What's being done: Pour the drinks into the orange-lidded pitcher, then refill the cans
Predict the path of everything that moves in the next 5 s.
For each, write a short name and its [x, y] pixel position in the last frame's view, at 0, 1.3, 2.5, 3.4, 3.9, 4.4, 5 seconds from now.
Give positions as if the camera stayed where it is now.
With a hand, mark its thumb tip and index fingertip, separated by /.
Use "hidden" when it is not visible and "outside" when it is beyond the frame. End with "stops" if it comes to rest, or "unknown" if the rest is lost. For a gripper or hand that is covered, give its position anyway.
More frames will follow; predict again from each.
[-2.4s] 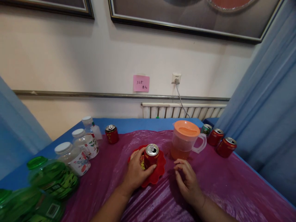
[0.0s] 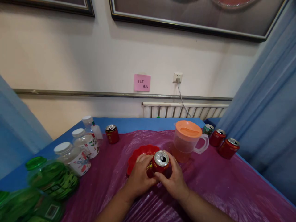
red drink can: [160, 164] [160, 165] [219, 162] [240, 157] [242, 159] [245, 163] [245, 163]
left hand: [161, 175]/[159, 158] [161, 176]/[159, 157] [153, 162]/[153, 153] [151, 157]/[150, 151] [149, 158]/[149, 153] [148, 158]/[150, 153] [148, 161]/[151, 156]
right hand: [157, 173]/[164, 152] [158, 172]/[164, 152] [212, 165]/[219, 155] [233, 153]/[245, 152] [234, 157]/[242, 156] [245, 170]/[246, 166] [169, 173]/[170, 180]

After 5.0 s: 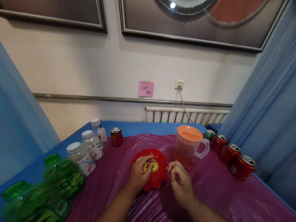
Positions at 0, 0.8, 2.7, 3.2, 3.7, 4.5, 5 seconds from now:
red can with black top band: [117, 137] [117, 137] [117, 137] [117, 137] [119, 137] [140, 141] [166, 163]
left hand: [152, 163]/[154, 158] [138, 144]/[135, 141] [178, 189]/[189, 177] [165, 197]/[183, 182] [127, 139]/[118, 132] [148, 142]/[138, 132] [177, 172]/[162, 152]
right hand: [172, 175]/[172, 181] [150, 216]/[142, 210] [167, 183]/[162, 183] unknown

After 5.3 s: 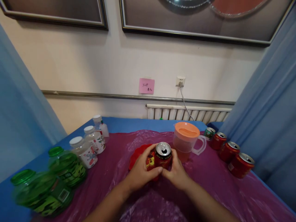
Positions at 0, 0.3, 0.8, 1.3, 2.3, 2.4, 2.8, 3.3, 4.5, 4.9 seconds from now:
red can with black top band: [162, 156] [156, 155] [148, 153] [148, 152] [145, 148] [145, 148] [145, 148] [145, 150] stops
left hand: [162, 169]/[158, 146] [157, 168]/[156, 147] [150, 160]/[145, 146] [150, 159]/[145, 144] [148, 154]/[140, 143] [148, 154]/[141, 143] [149, 154]/[142, 143] [149, 156]/[142, 144] stops
right hand: [157, 169]/[164, 151] [155, 171]/[155, 151] [165, 162]/[159, 163] [167, 166]/[167, 171] [170, 164]/[170, 168] [172, 161]/[171, 165] [192, 152]/[194, 154] [199, 158]/[205, 163] [204, 135]/[201, 143] [202, 135]/[200, 143]

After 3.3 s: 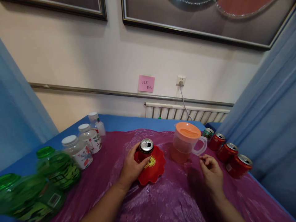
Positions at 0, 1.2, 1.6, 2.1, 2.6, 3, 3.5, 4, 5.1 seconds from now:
red can with black top band: [145, 150] [147, 152] [146, 152] [146, 152] [147, 152] [148, 153] [148, 155] [149, 154] [149, 157]
clear pitcher with orange lid: [185, 142] [185, 142] [185, 142] [185, 143] [187, 145] [186, 155] [179, 161] [180, 162] [180, 154]
left hand: [148, 156]/[141, 144] [148, 158]/[143, 144] [148, 159]/[142, 144] [148, 160]/[143, 145] [148, 160]/[144, 145] [149, 160]/[144, 145] [150, 163]/[146, 146] [151, 162]/[146, 146] [151, 167]/[148, 148]
right hand: [200, 159]/[206, 165] [205, 136]/[202, 144] [203, 136]/[200, 143] [201, 135]/[202, 143] [204, 132]/[207, 141] [199, 135]/[204, 144] [192, 141]/[200, 150] [193, 143]/[201, 153] [180, 132]/[193, 138]

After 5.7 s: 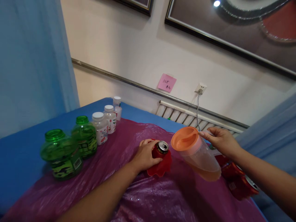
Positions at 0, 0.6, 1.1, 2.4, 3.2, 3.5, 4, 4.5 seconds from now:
right hand: [198, 132]/[212, 141] [196, 133]/[210, 141] [195, 132]/[204, 140] [198, 130]/[210, 139] [197, 129]/[208, 138] [197, 129]/[207, 137] [197, 128]/[209, 137] [198, 127]/[212, 136]

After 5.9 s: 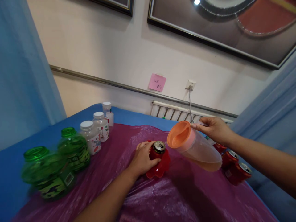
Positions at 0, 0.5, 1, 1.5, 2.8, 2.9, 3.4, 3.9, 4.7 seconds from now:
clear pitcher with orange lid: [194, 146] [195, 146] [195, 146] [195, 146] [193, 147] [193, 147] [192, 147] [191, 147] [188, 148]
right hand: [190, 125]/[204, 131] [190, 125]/[204, 131] [191, 124]/[205, 131] [191, 124]/[205, 131] [188, 125]/[202, 132] [188, 125]/[202, 131] [188, 126]/[202, 132] [188, 127]/[200, 134] [187, 129]/[199, 135]

